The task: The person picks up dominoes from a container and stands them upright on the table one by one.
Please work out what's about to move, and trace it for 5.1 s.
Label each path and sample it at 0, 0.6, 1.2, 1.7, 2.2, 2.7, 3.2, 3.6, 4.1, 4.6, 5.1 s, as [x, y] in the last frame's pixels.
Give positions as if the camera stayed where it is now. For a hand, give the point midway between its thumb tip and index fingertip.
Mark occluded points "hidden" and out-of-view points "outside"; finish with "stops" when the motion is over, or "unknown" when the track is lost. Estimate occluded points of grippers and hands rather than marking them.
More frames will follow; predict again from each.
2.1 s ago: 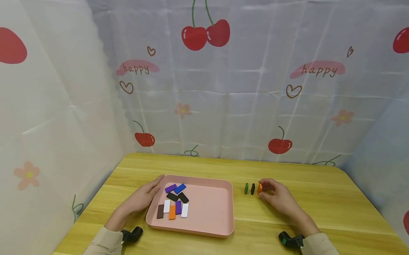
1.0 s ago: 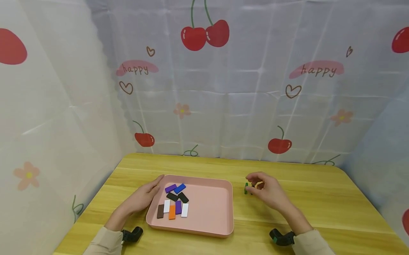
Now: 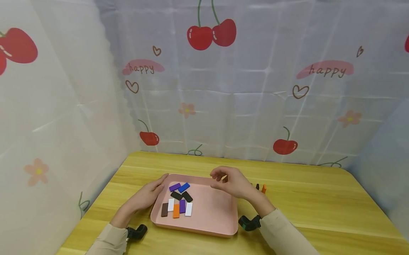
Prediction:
black domino: [187, 197] [187, 197] [188, 198] [193, 196] [192, 197] [193, 198] [193, 198] [194, 198] [193, 197] [195, 191] [205, 190]
right hand: [212, 182] [194, 190] [191, 199] [192, 198] [195, 195] [192, 197] [190, 200] [191, 200] [191, 198] [195, 193] [205, 192]

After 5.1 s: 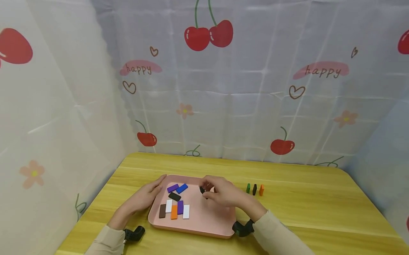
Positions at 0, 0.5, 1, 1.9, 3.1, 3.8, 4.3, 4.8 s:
black domino: [203, 190] [216, 192] [228, 192] [247, 196] [271, 195] [269, 190] stops
right hand: [203, 192] [215, 195] [228, 195] [247, 199] [272, 193] [270, 188] stops

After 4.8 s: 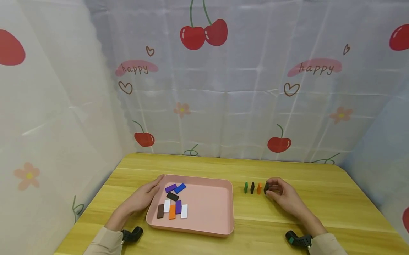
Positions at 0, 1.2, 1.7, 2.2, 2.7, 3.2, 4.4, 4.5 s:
white domino: [184, 211] [184, 211] [184, 211] [184, 211] [184, 211] [184, 211] [186, 200] [187, 200]
right hand: [268, 187] [265, 184] [241, 187] [212, 185] [194, 186] [185, 198] [191, 196] [191, 197]

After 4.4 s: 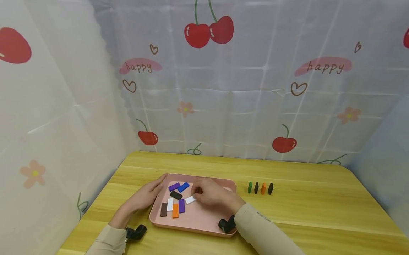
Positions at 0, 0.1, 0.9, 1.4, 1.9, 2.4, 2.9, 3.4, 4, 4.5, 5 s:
white domino: [190, 200] [191, 200] [190, 201] [190, 200] [193, 191] [203, 192] [219, 195] [233, 193] [252, 199] [270, 201] [282, 197]
right hand: [194, 196] [195, 196] [188, 204] [188, 203] [192, 193] [202, 196] [218, 197] [232, 195] [251, 198] [268, 199] [280, 194]

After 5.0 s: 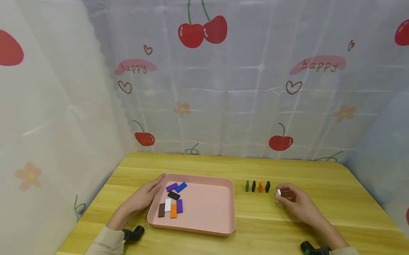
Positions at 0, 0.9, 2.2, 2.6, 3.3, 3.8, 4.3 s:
white domino: [278, 195] [274, 185] stops
right hand: [277, 192] [273, 185] [275, 183] [279, 179] [264, 181] [243, 186] [214, 191]

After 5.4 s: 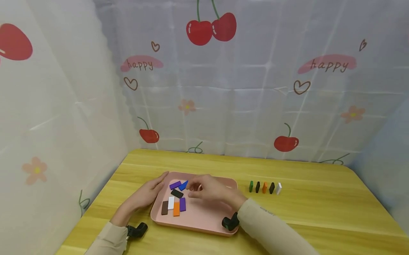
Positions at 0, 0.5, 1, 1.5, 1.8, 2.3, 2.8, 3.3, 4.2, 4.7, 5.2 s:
purple domino: [183, 204] [183, 204] [186, 203] [186, 202] [187, 202] [187, 203] [189, 201] [192, 190] [215, 191] [228, 192] [247, 194]
right hand: [189, 194] [185, 202] [189, 202] [190, 203] [186, 206] [185, 206] [187, 204] [192, 194] [216, 194] [229, 195] [248, 196]

